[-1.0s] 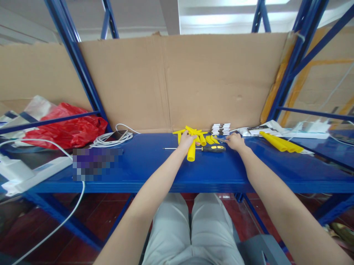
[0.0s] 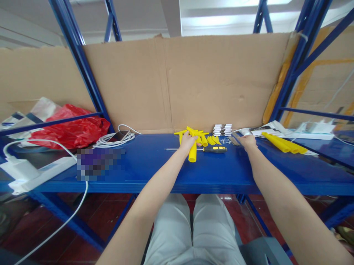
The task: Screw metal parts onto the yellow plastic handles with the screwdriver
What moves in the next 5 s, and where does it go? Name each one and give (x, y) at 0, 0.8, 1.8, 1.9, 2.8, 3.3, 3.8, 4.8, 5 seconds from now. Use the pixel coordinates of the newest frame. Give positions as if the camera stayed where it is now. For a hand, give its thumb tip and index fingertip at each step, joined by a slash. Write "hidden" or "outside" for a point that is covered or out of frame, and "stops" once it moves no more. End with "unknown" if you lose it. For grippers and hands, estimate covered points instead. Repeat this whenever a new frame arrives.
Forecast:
yellow T-shaped scraper handle: (194, 147) (193, 147) (193, 146) (193, 146) (193, 147) (194, 147) (196, 145) (208, 141) (208, 140)
left hand: (199, 137)/(195, 130) (201, 137)/(196, 130) (201, 137)/(196, 130) (201, 136)/(196, 130) (200, 137)/(196, 130) (200, 137)/(196, 130) (202, 140)/(203, 128) (202, 147)/(213, 141) (201, 147)/(212, 141)
right hand: (237, 137)/(237, 138) (231, 140)/(237, 142) (231, 143)/(232, 140) (232, 143)/(233, 140) (232, 139)/(233, 138) (228, 143)/(221, 144) (216, 136)/(212, 138) (211, 137)/(206, 137) (215, 132)/(209, 133)

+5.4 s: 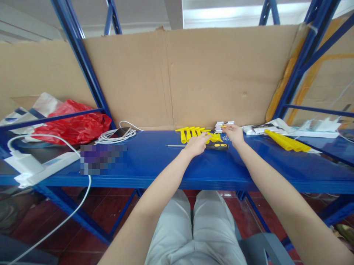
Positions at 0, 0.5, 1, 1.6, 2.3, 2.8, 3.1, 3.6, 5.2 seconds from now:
yellow T-shaped scraper handle: (209, 138) (206, 136) (206, 136) (207, 135) (212, 128) (177, 131) (178, 132) (178, 132) (177, 135)
left hand: (202, 144)/(213, 138) (199, 139)/(207, 132) (200, 140)/(209, 133) (202, 141)/(208, 134) (204, 140)/(212, 135) (182, 136)/(181, 131) (180, 134)/(182, 134) (186, 138)/(187, 134) (188, 136)/(191, 133)
right hand: (222, 128)/(220, 125) (217, 134)/(218, 134) (215, 133)/(216, 132) (209, 128)/(208, 129) (227, 119)/(223, 120) (225, 122)/(220, 126) (224, 122)/(218, 127) (222, 124)/(217, 128) (224, 126)/(222, 128)

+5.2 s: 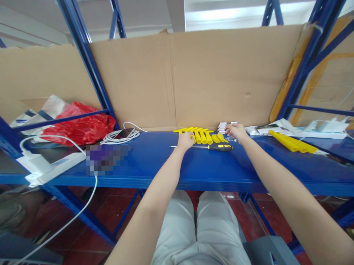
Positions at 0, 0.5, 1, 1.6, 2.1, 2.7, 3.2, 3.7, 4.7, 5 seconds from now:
yellow T-shaped scraper handle: (284, 141) (283, 140) (262, 129) (223, 109) (211, 128) (209, 132) (204, 134) (191, 132) (188, 133) (188, 133)
black and white packaging card: hidden hidden hidden (219, 97) (203, 121) (206, 125) (201, 127) (203, 129) (261, 132) (256, 131)
left hand: (191, 137)/(194, 134) (196, 138)/(202, 137) (197, 138)/(202, 137) (196, 131)/(193, 121) (193, 132)/(191, 124) (200, 129)/(203, 126) (199, 125)/(199, 127) (192, 123)/(195, 126) (188, 129)/(190, 129) (189, 129)/(190, 129)
right hand: (227, 127)/(225, 128) (278, 136)/(282, 136) unknown

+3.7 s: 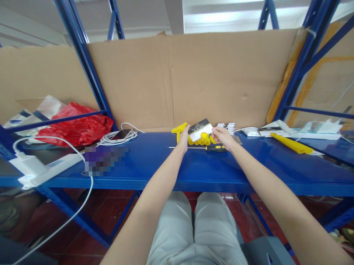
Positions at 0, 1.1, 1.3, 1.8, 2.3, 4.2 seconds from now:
black and white packaging card: (200, 130) (258, 133) (253, 132) (248, 132) (245, 133) (244, 133)
left hand: (189, 124)/(192, 127) (186, 130)/(187, 130) (186, 130)/(188, 130) (187, 131)/(188, 130) (189, 131)/(190, 130) (191, 133)/(182, 126)
right hand: (208, 127)/(213, 134) (259, 135)/(256, 132) (252, 135)/(251, 134) (244, 137)/(245, 132) (234, 136)/(238, 136) (234, 140)/(240, 139)

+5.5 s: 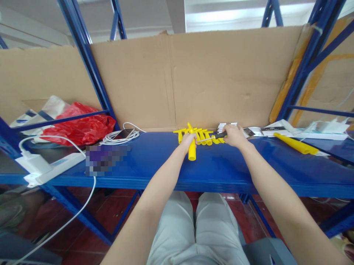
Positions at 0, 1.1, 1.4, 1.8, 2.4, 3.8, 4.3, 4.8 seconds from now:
black and yellow screwdriver: (219, 136) (233, 126) stops
right hand: (226, 137)/(221, 133) (242, 124)/(240, 123) (242, 126)/(241, 123) (244, 125)/(241, 122) (243, 123)/(238, 118) (263, 110)/(257, 114) (256, 112)/(254, 120) (256, 115)/(255, 118)

